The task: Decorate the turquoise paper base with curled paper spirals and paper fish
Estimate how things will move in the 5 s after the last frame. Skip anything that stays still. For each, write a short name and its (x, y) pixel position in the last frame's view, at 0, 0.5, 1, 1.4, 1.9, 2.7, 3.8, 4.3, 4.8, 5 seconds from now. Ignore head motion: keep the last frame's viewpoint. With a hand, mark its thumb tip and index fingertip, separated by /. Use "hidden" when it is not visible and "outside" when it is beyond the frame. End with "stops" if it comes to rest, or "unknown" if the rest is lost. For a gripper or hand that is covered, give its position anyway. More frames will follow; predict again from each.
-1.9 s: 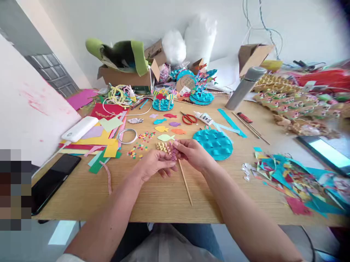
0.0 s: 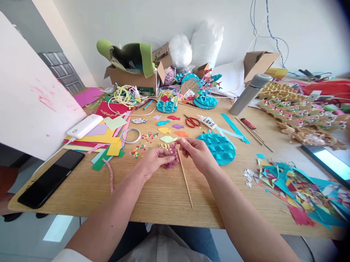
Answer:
purple curled paper spiral: (173, 156) (172, 164) (170, 164) (169, 165) (169, 154) (165, 153) (163, 154) (164, 151) (165, 151) (172, 142)
left hand: (180, 158)/(176, 159) (180, 156)/(178, 157) (178, 155)/(175, 157) (179, 158)/(175, 159) (171, 147)/(169, 149) (167, 145)/(167, 146) stops
right hand: (179, 139)/(177, 148) (172, 148)/(175, 153) (175, 143)/(176, 152) (173, 146)/(177, 155) (175, 141)/(171, 149) (163, 160)/(165, 164) (164, 157)/(164, 163) (161, 160)/(163, 163) (163, 157)/(163, 160) (168, 151)/(170, 153)

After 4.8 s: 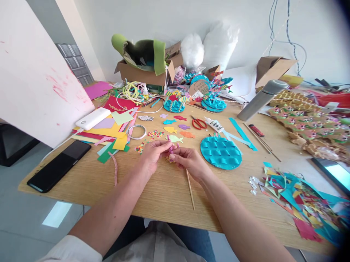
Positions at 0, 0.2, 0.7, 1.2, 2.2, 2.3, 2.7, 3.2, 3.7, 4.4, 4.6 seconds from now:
purple curled paper spiral: (172, 149) (179, 141) (187, 140) (184, 145) (185, 141) stops
left hand: (175, 143)/(174, 146) (175, 142)/(173, 143) (178, 147)/(177, 148) (179, 147)/(178, 150) (180, 150)/(179, 152) (181, 151)/(179, 154) (180, 150)/(179, 152) (183, 152)/(181, 148) (179, 148)/(178, 145) (180, 149)/(177, 146) (181, 151)/(179, 149)
right hand: (169, 155)/(169, 158) (175, 150)/(176, 152) (179, 145)/(181, 148) (178, 147)/(178, 152) (176, 146)/(178, 152) (175, 148)/(178, 153) (179, 146)/(180, 150) (180, 147)/(182, 151) (179, 146)/(179, 149) (185, 141)/(187, 146) (184, 142)/(185, 146)

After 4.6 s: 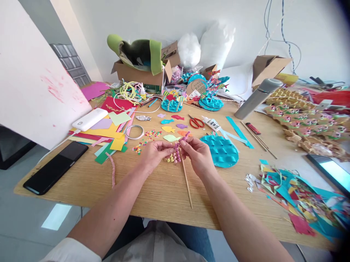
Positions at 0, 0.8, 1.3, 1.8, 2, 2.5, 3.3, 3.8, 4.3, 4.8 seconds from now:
purple curled paper spiral: (182, 141) (181, 144) (179, 152) (179, 153) (179, 151) (179, 151) (179, 152) (179, 153) (172, 156) (170, 161)
left hand: (178, 150)/(176, 148) (180, 152)/(177, 149) (181, 157)/(181, 155) (182, 164)/(180, 164) (182, 162)/(180, 162) (182, 160)/(179, 161) (181, 165)/(179, 166) (182, 163)/(179, 163) (181, 152)/(178, 153) (180, 153)/(179, 157)
right hand: (180, 141)/(182, 145) (180, 141)/(182, 145) (182, 140)/(180, 144) (184, 139)/(181, 145) (185, 138)/(179, 145) (182, 139)/(177, 145) (185, 138)/(181, 146) (186, 138)/(182, 144) (183, 139)/(178, 144) (177, 143)/(178, 153)

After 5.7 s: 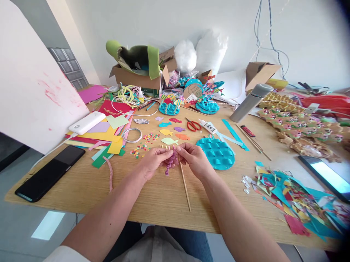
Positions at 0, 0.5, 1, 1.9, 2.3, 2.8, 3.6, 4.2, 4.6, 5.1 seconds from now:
purple curled paper spiral: (169, 164) (168, 165) (168, 166) (167, 167) (168, 166) (168, 167) (168, 168) (182, 174) (176, 180) (173, 182)
left hand: (177, 153)/(177, 160) (179, 155)/(177, 161) (179, 156)/(178, 162) (180, 157)/(178, 162) (180, 157)/(177, 163) (180, 159)/(178, 164) (181, 159)/(178, 164) (169, 145)/(169, 147) (165, 143)/(165, 142) (167, 146)/(167, 144)
right hand: (175, 147)/(177, 154) (173, 149)/(176, 154) (171, 150)/(176, 156) (174, 147)/(178, 158) (174, 146)/(178, 156) (173, 147)/(177, 158) (172, 146)/(179, 159) (178, 154)/(189, 161) (172, 161)/(185, 166) (173, 157)/(175, 163)

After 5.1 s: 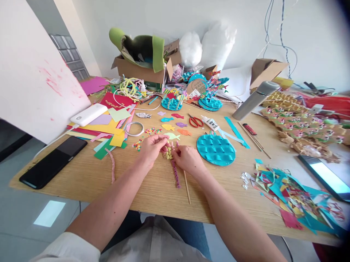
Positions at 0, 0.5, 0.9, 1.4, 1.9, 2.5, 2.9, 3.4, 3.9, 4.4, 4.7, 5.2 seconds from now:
pink curled paper spiral: (165, 148) (174, 142) (182, 136) (185, 142) (184, 145) (183, 148) (186, 142) (183, 139) (184, 139) (186, 144) (175, 144) (173, 142)
left hand: (169, 139)/(170, 139) (176, 143)/(173, 142) (181, 148)/(176, 145) (175, 145)/(177, 145) (172, 144)/(175, 146) (173, 145)/(171, 149) (177, 144)/(177, 145) (179, 145)/(178, 142) (177, 144)/(176, 145) (173, 142)/(172, 139) (169, 144)/(172, 135) (172, 143)/(176, 138)
right hand: (174, 151)/(176, 157) (179, 140)/(181, 150) (177, 140)/(178, 147) (176, 142)/(177, 144) (176, 144)/(175, 147) (176, 146)/(175, 149) (178, 142)/(179, 145) (179, 141)/(180, 143) (178, 142)/(179, 145) (185, 138)/(180, 137) (180, 139)/(178, 141) (176, 145)/(174, 146)

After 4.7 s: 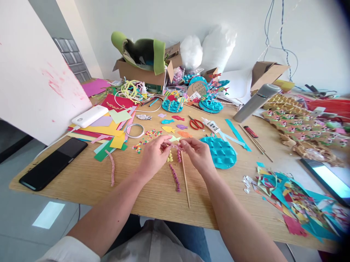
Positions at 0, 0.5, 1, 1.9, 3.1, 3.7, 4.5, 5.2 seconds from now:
pink curled paper spiral: (176, 146) (173, 145) (172, 147) (163, 152) hidden (164, 158) stops
yellow curled paper spiral: (168, 157) (168, 157) (168, 157) (168, 157) (171, 151) (177, 140) (193, 141) (193, 141)
left hand: (170, 147)/(173, 138) (173, 146)/(176, 141) (172, 147)/(176, 148) (163, 152)/(167, 152) (169, 158)/(168, 155) (168, 145)/(162, 150) (177, 148)/(175, 148) (179, 154)/(175, 153)
right hand: (181, 141)/(179, 143) (176, 147)/(174, 149) (176, 149)/(175, 151) (178, 153)/(175, 155) (178, 151)/(170, 152) (176, 144)/(175, 147) (178, 146)/(177, 150) (176, 150)/(180, 153)

